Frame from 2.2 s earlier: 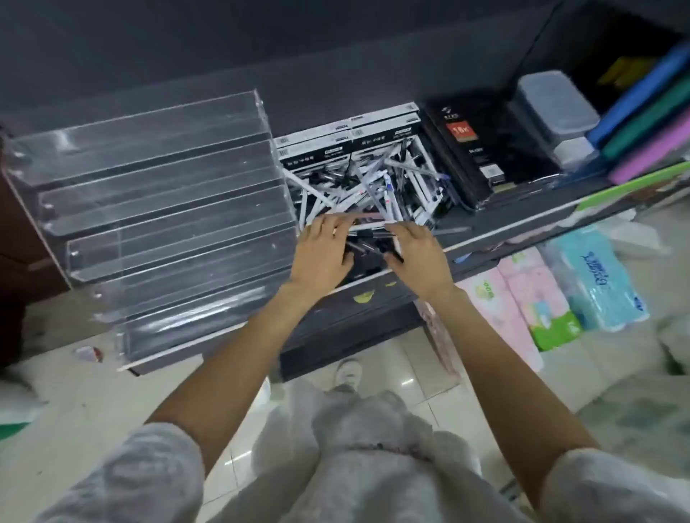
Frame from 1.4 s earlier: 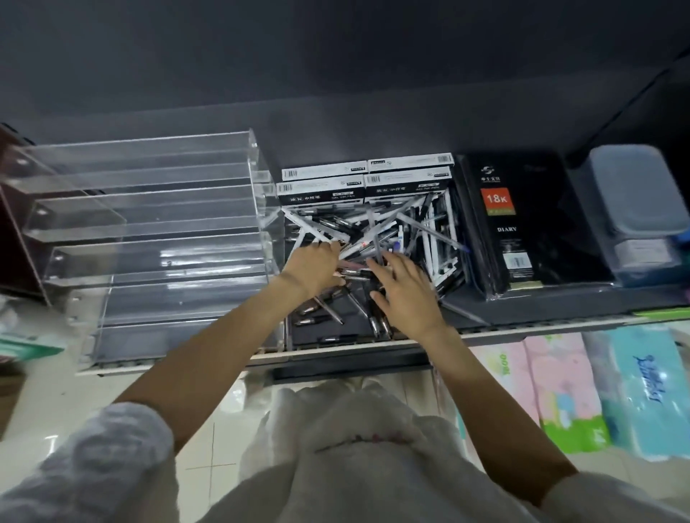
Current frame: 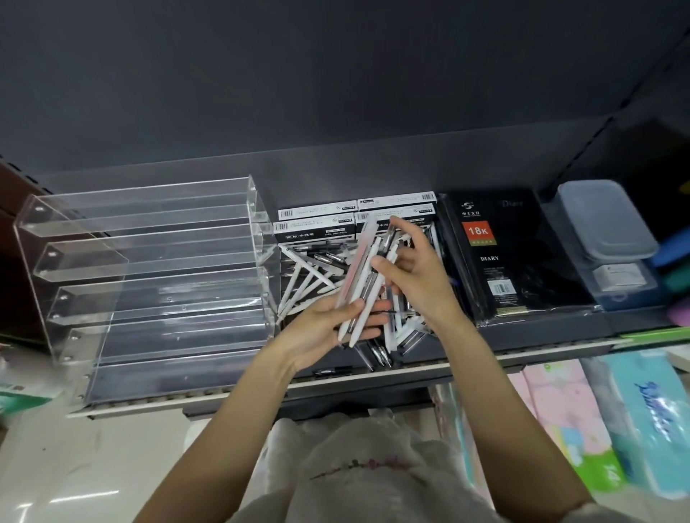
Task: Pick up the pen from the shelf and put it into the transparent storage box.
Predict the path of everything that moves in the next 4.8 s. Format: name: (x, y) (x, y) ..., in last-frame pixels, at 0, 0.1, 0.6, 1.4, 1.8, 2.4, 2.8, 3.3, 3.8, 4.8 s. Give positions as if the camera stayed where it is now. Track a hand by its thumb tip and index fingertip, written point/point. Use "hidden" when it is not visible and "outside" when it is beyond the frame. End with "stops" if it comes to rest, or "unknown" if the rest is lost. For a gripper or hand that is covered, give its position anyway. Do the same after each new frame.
white retractable pen: (359, 289) (358, 288) (355, 309) (348, 300) (337, 282) (358, 294) (395, 239) (336, 281) (276, 300) (101, 216)
white retractable pen: (372, 299) (370, 305) (367, 323) (402, 250) (355, 285) (371, 315) (361, 292) (327, 284) (262, 304) (37, 297)
black gel pen: (373, 272) (373, 274) (367, 299) (355, 290) (341, 271) (346, 279) (349, 284) (311, 280) (256, 314) (17, 303)
frosted pen with black tip: (359, 264) (358, 269) (354, 288) (337, 289) (325, 277) (351, 285) (332, 284) (299, 286) (249, 325) outside
frosted red pen: (353, 270) (351, 271) (345, 290) (330, 294) (320, 282) (345, 292) (329, 287) (299, 291) (250, 332) (6, 316)
left hand: (364, 302)/(382, 293) (364, 304)/(381, 293) (361, 325)/(377, 314) (357, 313)/(372, 298) (353, 289)/(375, 284) (366, 314)/(379, 314) (360, 294)/(373, 288) (337, 293)/(340, 275) (286, 323)/(278, 299) (35, 301)/(42, 286)
right hand: (371, 258)/(386, 219) (366, 265)/(379, 224) (362, 248)/(350, 236) (420, 221)/(428, 214) (357, 323)/(363, 322) (357, 251)/(366, 250) (424, 267)/(436, 267) (366, 307)/(366, 298) (308, 326)/(307, 320) (133, 202)/(122, 203)

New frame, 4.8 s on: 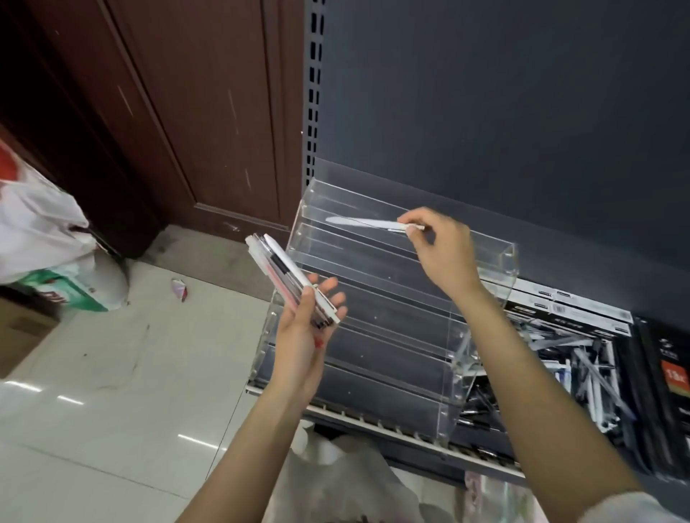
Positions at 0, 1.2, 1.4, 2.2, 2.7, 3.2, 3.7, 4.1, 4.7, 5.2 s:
white retractable pen: (374, 224) (347, 227) stops
white retractable pen: (301, 278) (369, 214) (353, 221) stops
black gel pen: (291, 279) (303, 264) (296, 264) (384, 252) (445, 246) (436, 252) stops
frosted pen with black tip: (280, 278) (293, 267) (286, 269) (376, 249) (339, 265) (323, 264) (342, 251) (330, 260) (341, 268) (341, 268)
frosted red pen: (282, 289) (296, 283) (290, 284) (363, 268) (336, 275) (321, 283) (334, 298) (289, 304) (291, 287) (363, 263)
left hand: (309, 286)/(320, 274) (319, 274)/(331, 259) (313, 275)/(326, 260) (391, 280)/(403, 259) (360, 277)/(372, 274) (343, 277)/(357, 279) (354, 290)/(383, 298) (287, 291)/(325, 307) (313, 279)/(334, 280) (338, 254)/(340, 237)
right hand: (411, 226)/(400, 222) (395, 218)/(391, 214) (384, 221)/(375, 217) (390, 260)/(387, 255) (464, 248)/(462, 248) (475, 234)/(462, 231) (342, 260)/(342, 249) (343, 253)/(333, 251) (333, 289)/(328, 280) (387, 269)/(383, 263)

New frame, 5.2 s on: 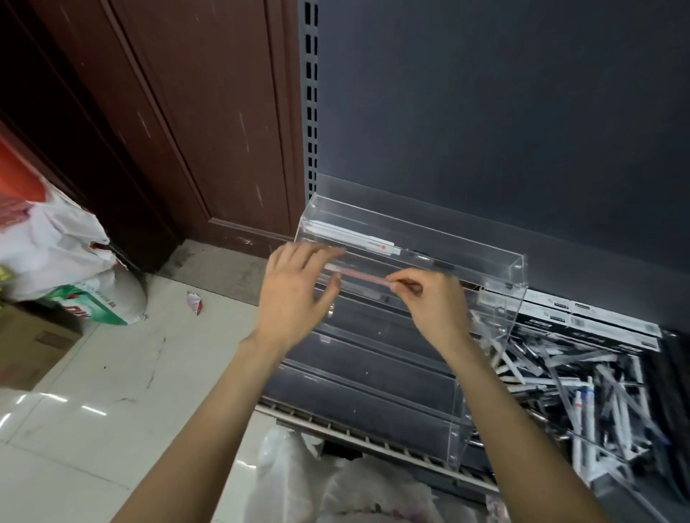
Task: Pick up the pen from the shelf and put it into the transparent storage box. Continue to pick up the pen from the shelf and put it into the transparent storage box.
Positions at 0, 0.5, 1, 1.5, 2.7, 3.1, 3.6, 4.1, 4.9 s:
frosted red pen: (364, 277) (357, 286) (351, 282) stops
white pen with blue mark: hidden hidden hidden hidden hidden hidden (680, 365) outside outside
black gel pen: hidden hidden hidden hidden hidden hidden (682, 343) outside outside
frosted pen with black tip: hidden hidden hidden hidden hidden hidden (667, 322) (680, 365) outside
frosted pen with black tip: hidden hidden hidden hidden hidden hidden (676, 293) (666, 335) outside
left hand: (337, 269)/(339, 251) (342, 299)/(343, 277) (349, 300)/(349, 271) (555, 417)/(568, 401) (576, 389)/(577, 358) (574, 360)/(570, 349) outside outside outside
right hand: (389, 284)/(385, 277) (378, 284)/(377, 286) (396, 291)/(392, 279) (617, 469)/(608, 444) (618, 446)/(631, 408) (615, 438)/(626, 402) outside outside outside

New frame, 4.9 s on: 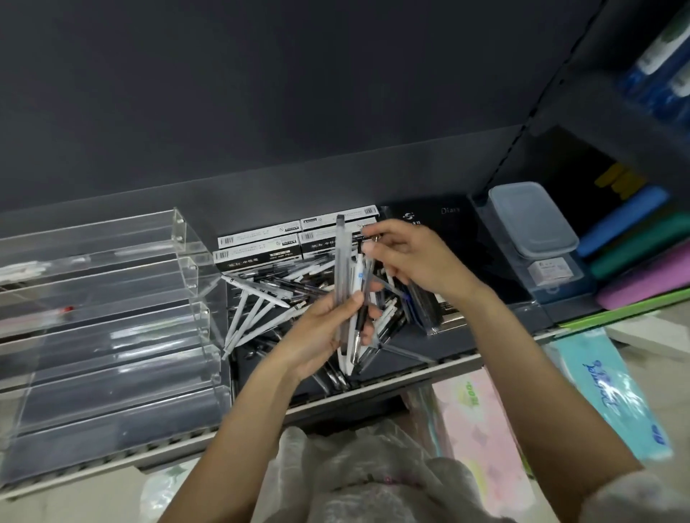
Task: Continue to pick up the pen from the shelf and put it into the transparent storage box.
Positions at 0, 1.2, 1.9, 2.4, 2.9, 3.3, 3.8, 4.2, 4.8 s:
white pen with blue mark: (355, 313) (349, 296) (337, 272) (337, 279) (418, 265) (363, 295) (365, 310) (341, 290) (329, 268)
black gel pen: (363, 302) (345, 277) (334, 261) (322, 262) (328, 277) (358, 312) (359, 297) (329, 284) (319, 267)
frosted pen with black tip: (346, 291) (324, 279) (319, 270) (313, 272) (314, 281) (342, 304) (350, 288) (320, 286) (310, 266)
frosted pen with black tip: (341, 275) (311, 274) (305, 261) (293, 262) (305, 265) (332, 277) (341, 257) (362, 201) (298, 272)
left hand: (363, 295)/(382, 288) (340, 270)/(357, 256) (340, 263)/(350, 244) (324, 257)/(340, 242) (330, 273)/(348, 259) (357, 292)/(373, 287) (366, 303)/(389, 298) (340, 282)/(355, 266) (313, 260)/(345, 251)
right hand: (363, 244)/(358, 235) (367, 309)/(361, 299) (361, 310)/(360, 301) (366, 304)/(364, 285) (413, 221)/(400, 227) (342, 262)/(339, 242) (334, 217)/(330, 208) (396, 235)/(403, 227) (347, 301)/(344, 293)

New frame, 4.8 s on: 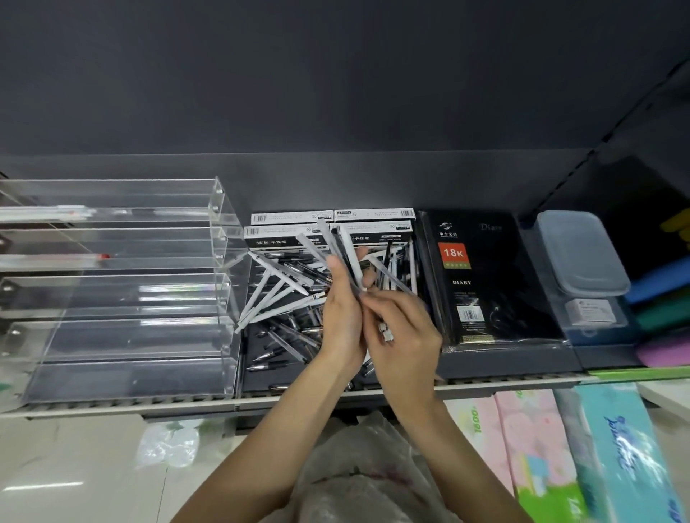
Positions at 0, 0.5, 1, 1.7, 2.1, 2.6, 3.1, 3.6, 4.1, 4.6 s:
white pen with blue mark: (355, 264) (341, 273) (250, 307) (69, 337) (87, 290) (97, 188) (72, 203) stops
black gel pen: (345, 261) (326, 273) (214, 313) outside (6, 349) outside (20, 288) (102, 201) (156, 207) (86, 204)
frosted pen with black tip: (336, 259) (320, 277) (216, 327) outside (0, 356) outside (17, 296) (62, 268) (73, 275) (69, 276)
frosted pen with black tip: (323, 262) (310, 280) (208, 336) outside (0, 366) outside (18, 306) (61, 275) (69, 283) (67, 285)
left hand: (340, 253)/(374, 250) (338, 267)/(352, 247) (237, 312)/(258, 283) outside outside outside outside/(22, 284) (41, 253)/(58, 247) (47, 259)/(70, 255) (46, 263)/(71, 259)
right hand: (367, 301)/(365, 292) (368, 310)/(365, 313) (274, 337)/(276, 347) (26, 372)/(28, 385) (71, 315)/(52, 322) (83, 177)/(80, 178) (62, 186)/(63, 185) (113, 214)/(107, 204) (168, 206)/(162, 204) (82, 214)/(83, 208)

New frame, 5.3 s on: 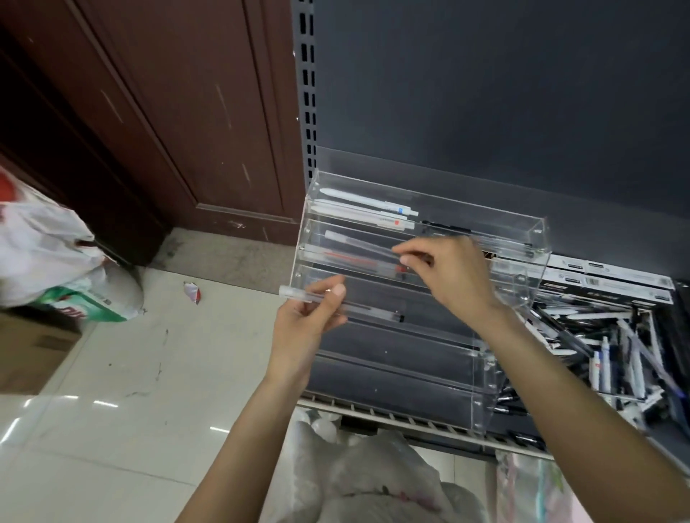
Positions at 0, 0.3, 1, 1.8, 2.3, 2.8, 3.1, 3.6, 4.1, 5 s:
frosted pen with black tip: (372, 249) (354, 254) stops
frosted pen with black tip: (342, 305) (339, 300) (387, 247) (357, 248) stops
bunch of white pens: hidden hidden hidden (602, 381) (602, 381) (602, 381) (606, 366) (605, 351) (603, 342) outside
left hand: (340, 287)/(344, 278) (338, 282)/(342, 280) (347, 260)/(348, 250) (392, 276)/(386, 288) (594, 416)/(599, 384) (628, 406)/(575, 363) (618, 393)/(591, 359) (612, 361)/(594, 345) (625, 340)/(607, 351) outside
right hand: (402, 257)/(394, 248) (390, 253)/(371, 251) (410, 255)/(407, 246) (492, 322)/(480, 300) (664, 473)/(665, 437) (662, 443)/(654, 417) (654, 424)/(645, 406) (639, 416)/(633, 399) (637, 405)/(631, 400) outside

